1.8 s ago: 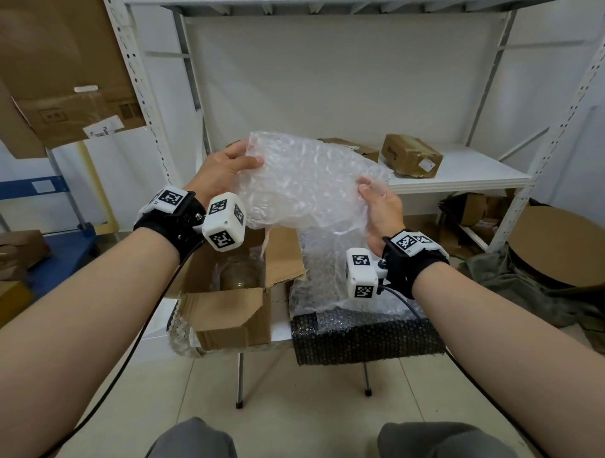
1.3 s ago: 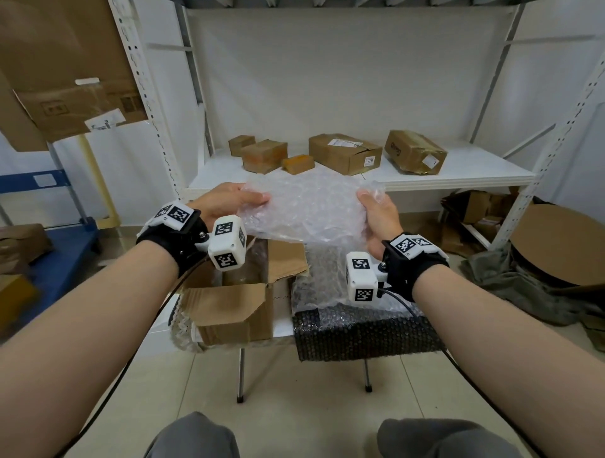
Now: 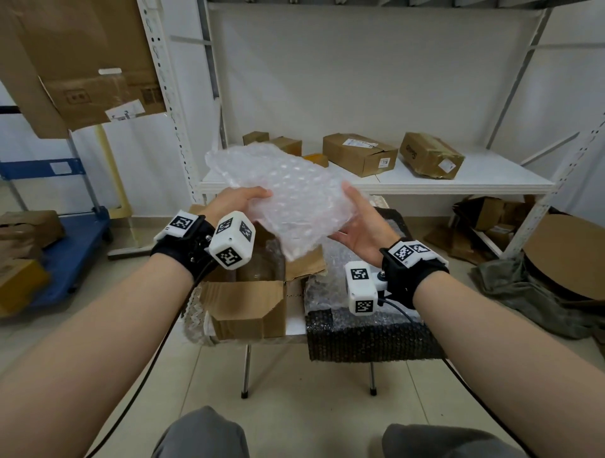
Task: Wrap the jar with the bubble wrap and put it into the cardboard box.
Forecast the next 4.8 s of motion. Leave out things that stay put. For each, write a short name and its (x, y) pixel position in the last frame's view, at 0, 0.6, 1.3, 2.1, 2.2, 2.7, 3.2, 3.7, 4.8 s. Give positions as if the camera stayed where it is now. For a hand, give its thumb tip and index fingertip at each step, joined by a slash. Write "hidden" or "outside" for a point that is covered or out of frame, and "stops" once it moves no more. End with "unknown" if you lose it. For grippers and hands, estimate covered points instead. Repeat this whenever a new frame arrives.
white large-bubble wrap sheet: (284, 194) (277, 189) (255, 227) (245, 236) (244, 237) (249, 238) (251, 248) (249, 249) (257, 252)
left hand: (277, 192)/(272, 197) (264, 211)/(267, 202) (242, 213)/(236, 216) (238, 233)/(233, 211) (238, 234)/(234, 201) (245, 236)/(242, 216) (242, 258)/(241, 253) (249, 280)/(245, 267) (247, 272)/(235, 265)
right hand: (341, 187)/(327, 197) (310, 196)/(312, 185) (283, 201)/(279, 209) (266, 226)/(265, 221) (273, 230)/(267, 225) (282, 241)/(275, 215) (266, 264)/(271, 262) (265, 270)/(268, 266) (276, 270)/(276, 255)

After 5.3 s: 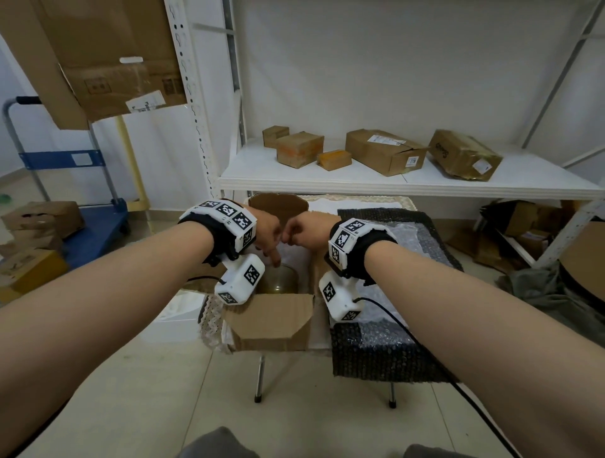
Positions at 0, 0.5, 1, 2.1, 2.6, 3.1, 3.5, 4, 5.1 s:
white large-bubble wrap sheet: (386, 293) (386, 293) (386, 293) (459, 257) (445, 248) (458, 273) (456, 279) (456, 279) (478, 252)
left hand: (282, 263)/(267, 249) (335, 221)/(321, 222) (403, 287)/(390, 275) (431, 254)/(437, 271) (445, 249)/(433, 263) (455, 245)/(393, 238) (449, 267)/(424, 257) (453, 264)/(436, 259) (454, 271)/(419, 239)
right hand: (293, 240)/(285, 243) (364, 202)/(358, 205) (416, 263)/(424, 265) (468, 250)/(458, 264) (446, 245)/(431, 243) (454, 259)/(441, 255) (459, 260)/(447, 257) (453, 262)/(453, 263) (460, 250)/(455, 245)

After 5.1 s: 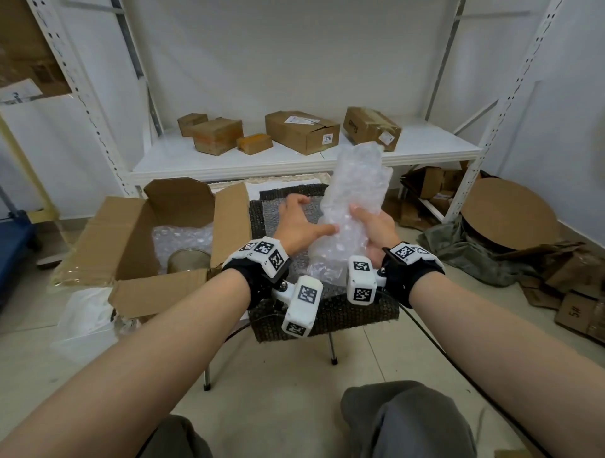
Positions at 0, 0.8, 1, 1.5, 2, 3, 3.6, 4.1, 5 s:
white large-bubble wrap sheet: (350, 208) (355, 196) (343, 181) (202, 162) (157, 198) (160, 226) (151, 231) (149, 228) (152, 250)
left hand: (338, 228)/(312, 205) (337, 231)/(326, 227) (325, 216)/(315, 213) (199, 186)/(201, 185) (152, 226)/(151, 213) (155, 226)/(155, 184) (144, 205)/(157, 201) (163, 228)/(160, 203) (150, 264)/(167, 243)
right hand: (346, 210)/(346, 207) (356, 194)/(359, 194) (342, 189)/(344, 180) (204, 184)/(209, 168) (157, 199)/(172, 211) (163, 214)/(178, 214) (142, 212)/(164, 216) (100, 259)/(147, 268) (121, 276)/(143, 276)

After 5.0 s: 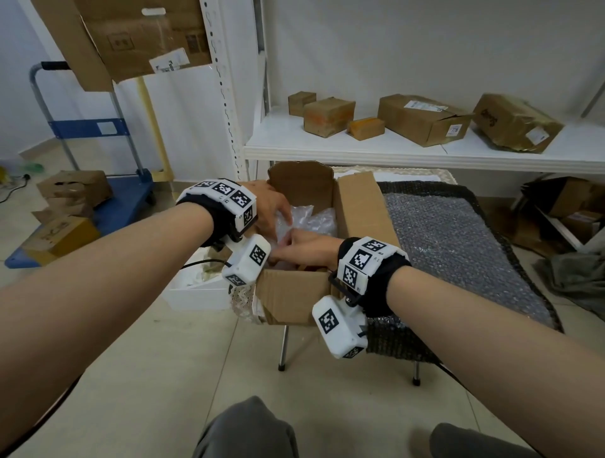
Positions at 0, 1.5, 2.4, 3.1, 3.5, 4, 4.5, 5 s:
white large-bubble wrap sheet: (283, 231) (282, 233) (279, 249) (291, 233) (288, 228) (292, 224) (296, 219) (296, 219)
clear small-bubble wrap sheet: (454, 247) (454, 247) (454, 247) (454, 247) (454, 247) (454, 247) (454, 247) (508, 260)
left hand: (278, 246)/(290, 225) (278, 236)/(296, 214) (289, 241)/(283, 236) (295, 229)/(302, 221) (302, 220)/(308, 210) (394, 186)/(385, 185) (471, 253)/(458, 239) (446, 322)/(446, 303)
right hand: (258, 255)/(276, 258) (267, 262)/(280, 272) (271, 268)/(285, 266) (288, 250)/(289, 261) (289, 248)/(288, 253) (407, 179)/(396, 191) (479, 228)/(474, 240) (479, 290)/(474, 295)

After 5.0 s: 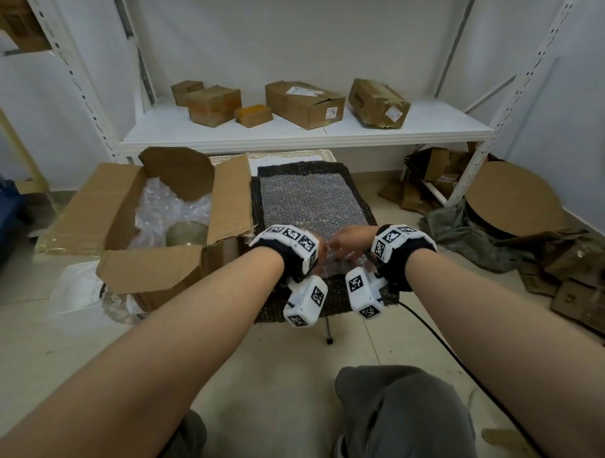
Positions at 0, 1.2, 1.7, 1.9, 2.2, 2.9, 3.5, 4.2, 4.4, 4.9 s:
clear small-bubble wrap sheet: (312, 215) (324, 223) (327, 226) (328, 227) (325, 232) (315, 226) (322, 237) (330, 223) stops
left hand: (314, 280)/(316, 264) (322, 235)/(325, 240) (320, 239)/(316, 231) (317, 247)/(308, 236) (316, 258)/(314, 244) (337, 239)/(335, 246) (316, 292)/(304, 233) (296, 220)/(288, 211) (296, 216)/(287, 206) (291, 230)/(286, 213)
right hand: (334, 248)/(335, 253) (347, 214)/(353, 228) (342, 237)/(348, 233) (347, 238)/(349, 237) (349, 241)/(354, 238) (351, 204)/(325, 216) (367, 219)/(368, 220) (371, 236)/(390, 219) (366, 237)/(393, 206) (368, 218)/(369, 214)

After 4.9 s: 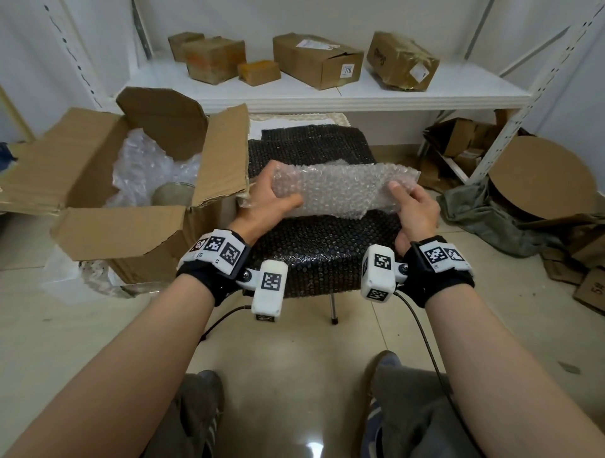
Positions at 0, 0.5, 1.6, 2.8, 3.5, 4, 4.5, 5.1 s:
clear small-bubble wrap sheet: (340, 189) (339, 190) (329, 174) (334, 191) (343, 175) (352, 181) (334, 197) (374, 177)
left hand: (297, 196)/(291, 177) (299, 194)/(279, 153) (293, 176)/(296, 174) (305, 180)/(288, 176) (308, 196)/(307, 185) (300, 192)/(300, 189) (299, 190)/(290, 191) (337, 197)/(327, 182)
right hand: (388, 186)/(389, 181) (386, 196)/(391, 186) (380, 185)/(390, 173) (384, 188)/(396, 179) (384, 174)/(376, 176) (399, 164)/(409, 169) (382, 188)/(394, 184) (379, 179)/(373, 176)

